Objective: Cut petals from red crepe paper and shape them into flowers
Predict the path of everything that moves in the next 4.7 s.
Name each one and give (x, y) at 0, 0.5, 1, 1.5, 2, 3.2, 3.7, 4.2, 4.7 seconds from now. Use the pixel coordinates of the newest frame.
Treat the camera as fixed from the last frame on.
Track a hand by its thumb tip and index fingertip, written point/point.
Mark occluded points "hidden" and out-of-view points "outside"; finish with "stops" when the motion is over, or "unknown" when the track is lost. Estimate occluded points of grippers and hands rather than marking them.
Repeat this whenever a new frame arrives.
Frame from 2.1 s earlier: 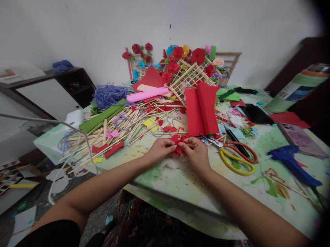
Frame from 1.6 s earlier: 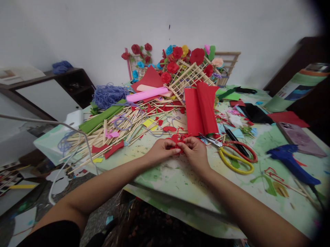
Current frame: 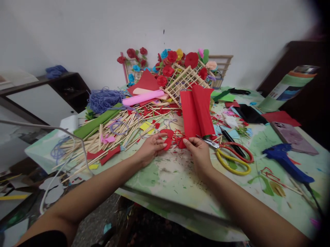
stack of red crepe paper petals: (167, 143) (173, 146) (169, 144) (171, 148) (171, 151) (173, 152) (174, 149) (175, 147) (180, 142)
left hand: (169, 145)/(168, 134) (174, 149)/(172, 137) (170, 145)/(167, 135) (172, 148)/(172, 140) (172, 149)/(173, 141) (175, 152)/(175, 141) (174, 148)/(173, 149) (173, 143)/(173, 145) (181, 144)/(180, 146)
right hand: (183, 139)/(183, 143) (176, 146)/(175, 146) (178, 149)/(177, 148) (176, 147)/(172, 148) (176, 149)/(173, 151) (175, 148)/(175, 150) (176, 147)/(177, 148) (176, 145)/(178, 149) (182, 142)/(183, 146)

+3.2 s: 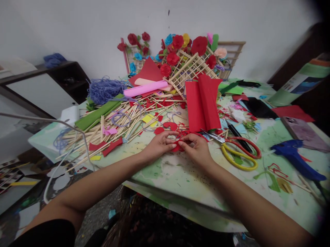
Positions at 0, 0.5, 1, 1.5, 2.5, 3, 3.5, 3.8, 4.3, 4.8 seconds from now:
scissors with yellow and red handles: (232, 147) (232, 147) (232, 147) (232, 147) (232, 147) (232, 147) (232, 147) (228, 142) (233, 145) (207, 137)
stack of red crepe paper petals: (177, 145) (178, 142) (179, 141) (184, 135) (182, 137) (175, 134) (172, 127) (172, 127) (170, 125) (169, 124)
left hand: (179, 146)/(179, 134) (179, 142)/(177, 142) (177, 136)/(177, 138) (186, 138)/(185, 140) (184, 138)/(182, 140) (180, 133)/(178, 132) (174, 126)/(172, 124) (174, 126)/(172, 124) (174, 123)/(172, 122) (172, 122)/(171, 121)
right hand: (180, 142)/(179, 143) (181, 140)/(181, 142) (181, 139)/(182, 142) (187, 135)/(187, 140) (185, 136)/(185, 141) (198, 131)/(195, 133) (244, 139)/(243, 137) (233, 146)/(230, 140) (239, 153)/(239, 141) (208, 144)/(210, 128)

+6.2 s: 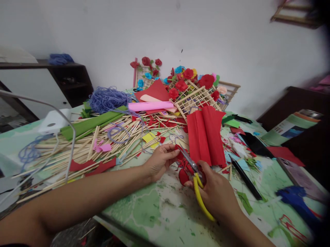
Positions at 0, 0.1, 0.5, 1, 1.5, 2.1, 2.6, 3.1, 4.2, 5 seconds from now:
scissors with yellow and red handles: (199, 180) (198, 180) (199, 180) (200, 181) (201, 180) (203, 180) (216, 179) (221, 182) (210, 179) (209, 182)
stack of red crepe paper petals: (178, 152) (178, 152) (178, 152) (179, 152) (179, 154) (179, 154) (188, 168) (193, 173) (181, 156) (182, 158)
left hand: (183, 152)/(180, 150) (182, 152)/(180, 149) (184, 152)/(182, 150) (183, 153)/(183, 151) (183, 154)/(183, 152) (184, 154)/(183, 152) (193, 171)/(190, 169) (192, 176)/(202, 165) (183, 154)/(181, 149) (182, 153)/(177, 142)
right hand: (194, 179)/(196, 165) (194, 179)/(196, 165) (194, 179)/(196, 167) (191, 181)/(196, 169) (191, 181)/(197, 170) (194, 179)/(198, 172) (189, 172)/(198, 161) (196, 174)/(201, 186) (203, 176)/(205, 164) (199, 181)/(200, 163)

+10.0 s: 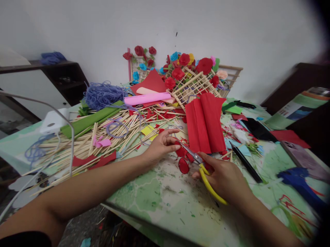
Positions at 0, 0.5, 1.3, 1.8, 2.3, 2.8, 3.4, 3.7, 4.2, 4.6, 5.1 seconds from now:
scissors with yellow and red handles: (203, 169) (201, 166) (216, 166) (213, 166) (203, 167) (209, 165) (215, 167) (208, 171) (208, 167) stops
stack of red crepe paper petals: (181, 151) (188, 162) (196, 159) (194, 160) (190, 162) (192, 159) (193, 162) (194, 168) (189, 161) stops
left hand: (182, 147)/(180, 132) (191, 164)/(188, 146) (183, 145)/(181, 139) (182, 143)/(183, 143) (190, 165)/(189, 149) (190, 163)/(188, 147) (188, 160)/(192, 147) (192, 168)/(194, 165) (193, 165)/(187, 164) stops
right hand: (198, 168)/(199, 154) (186, 171)/(189, 158) (199, 163)/(201, 152) (198, 164)/(199, 153) (192, 170)/(191, 158) (193, 165)/(197, 154) (197, 166)/(196, 154) (195, 167)/(192, 168) (190, 168)/(193, 155) (191, 167)/(194, 155) (193, 166)/(195, 154)

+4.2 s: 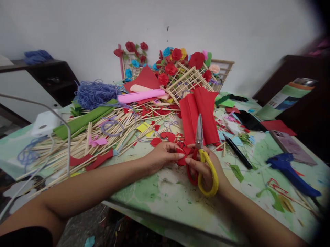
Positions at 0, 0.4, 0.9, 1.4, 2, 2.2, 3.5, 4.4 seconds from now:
scissors with yellow and red handles: (201, 157) (202, 158) (202, 157) (203, 156) (203, 156) (203, 156) (222, 169) (225, 171)
stack of red crepe paper petals: (184, 153) (185, 153) (185, 153) (185, 152) (186, 152) (185, 152) (161, 156) (158, 154)
red teardrop paper petal: (180, 162) (180, 162) (180, 162) (180, 162) (180, 162) (180, 162) (180, 162) (168, 149)
left hand: (188, 157)/(183, 156) (188, 157)/(181, 157) (188, 156)/(183, 158) (188, 156)/(183, 160) (187, 157)/(183, 159) (188, 157)/(183, 159) (158, 156)/(157, 159) (149, 144)/(151, 140)
right hand: (185, 159)/(188, 147) (186, 159)/(189, 147) (188, 157)/(190, 147) (187, 157)/(191, 146) (187, 158)/(191, 147) (187, 158)/(191, 147) (226, 172)/(218, 161) (183, 159)/(183, 162)

